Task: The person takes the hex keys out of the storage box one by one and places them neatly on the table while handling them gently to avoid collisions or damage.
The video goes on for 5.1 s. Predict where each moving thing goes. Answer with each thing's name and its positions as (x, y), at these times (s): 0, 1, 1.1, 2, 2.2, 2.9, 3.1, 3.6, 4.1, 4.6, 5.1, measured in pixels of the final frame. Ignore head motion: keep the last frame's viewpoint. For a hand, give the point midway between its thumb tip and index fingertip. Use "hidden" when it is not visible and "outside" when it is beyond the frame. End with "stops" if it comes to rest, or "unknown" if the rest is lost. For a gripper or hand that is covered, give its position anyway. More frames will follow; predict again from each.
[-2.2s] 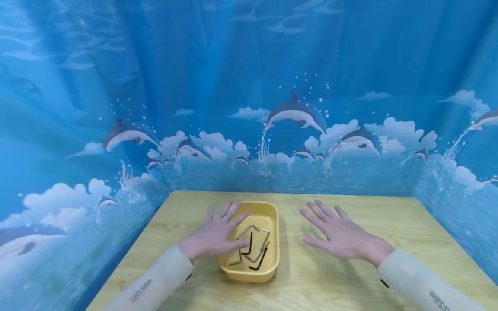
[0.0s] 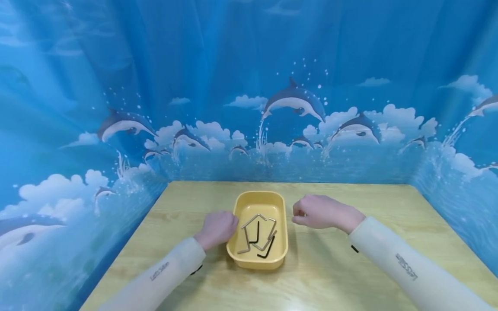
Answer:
long silver hex key: (252, 220) (252, 220) (252, 220) (252, 220) (252, 220) (250, 221) (252, 223) (253, 218) (262, 211) (284, 208) (309, 218)
right hand: (294, 224) (259, 203) (259, 205) (252, 208) (256, 212) (265, 218) (264, 219) (263, 215) (270, 209) (293, 204) (316, 210)

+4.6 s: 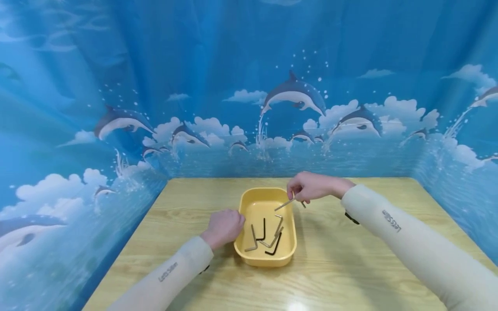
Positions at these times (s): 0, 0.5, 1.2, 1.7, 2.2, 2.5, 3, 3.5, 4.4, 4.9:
long silver hex key: (286, 204) (310, 214) (312, 225) (308, 225) (306, 226) (307, 228) (306, 232) (304, 231) (301, 225) (301, 225)
right hand: (294, 200) (317, 206) (314, 218) (308, 218) (302, 217) (306, 222) (307, 226) (303, 225) (290, 208) (261, 219)

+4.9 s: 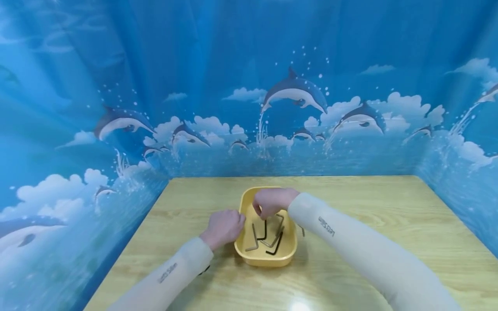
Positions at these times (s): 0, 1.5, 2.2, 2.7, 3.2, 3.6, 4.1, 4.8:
black hex key: (265, 231) (261, 234) (265, 210) (291, 204) (312, 213) (317, 220) stops
right hand: (261, 218) (271, 229) (274, 216) (296, 210) (313, 218) (320, 226) stops

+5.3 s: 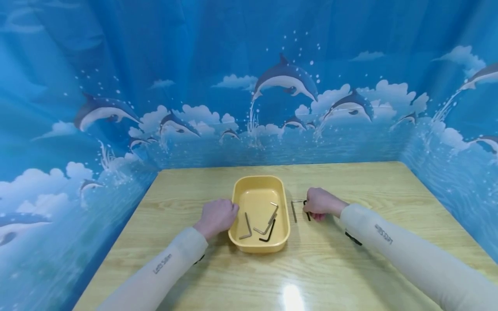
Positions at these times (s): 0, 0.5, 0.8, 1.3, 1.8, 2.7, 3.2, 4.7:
silver hex key: (248, 226) (248, 226) (248, 226) (248, 226) (248, 226) (248, 226) (247, 226) (298, 197)
right hand: (309, 213) (307, 213) (307, 212) (300, 204) (267, 199) (255, 223) (256, 226) (305, 204)

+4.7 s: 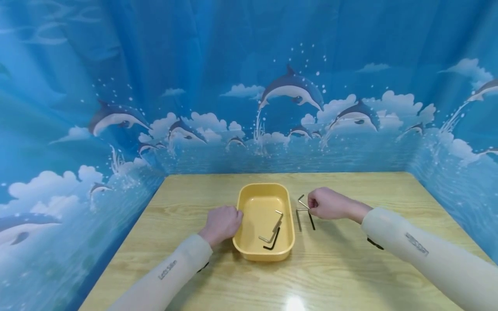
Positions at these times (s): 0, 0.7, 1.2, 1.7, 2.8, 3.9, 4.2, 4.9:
silver hex key: (303, 204) (321, 216) (322, 216) (322, 217) (322, 219) hidden hidden hidden
right hand: (310, 212) (327, 222) (325, 222) (322, 221) (322, 219) (268, 208) (272, 212) (272, 214)

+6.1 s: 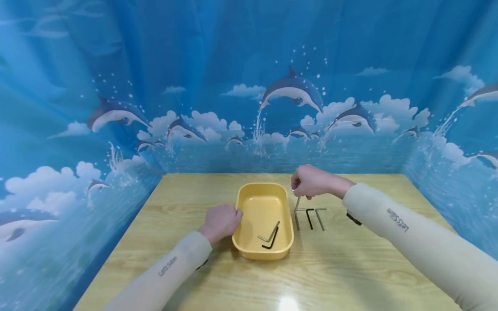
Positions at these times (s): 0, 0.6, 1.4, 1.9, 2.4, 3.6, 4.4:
thin silver hex key: (298, 200) (334, 214) (346, 219) hidden hidden (334, 219) (334, 220)
right hand: (294, 194) (331, 203) (339, 206) (334, 208) (342, 214) (334, 217) (334, 217)

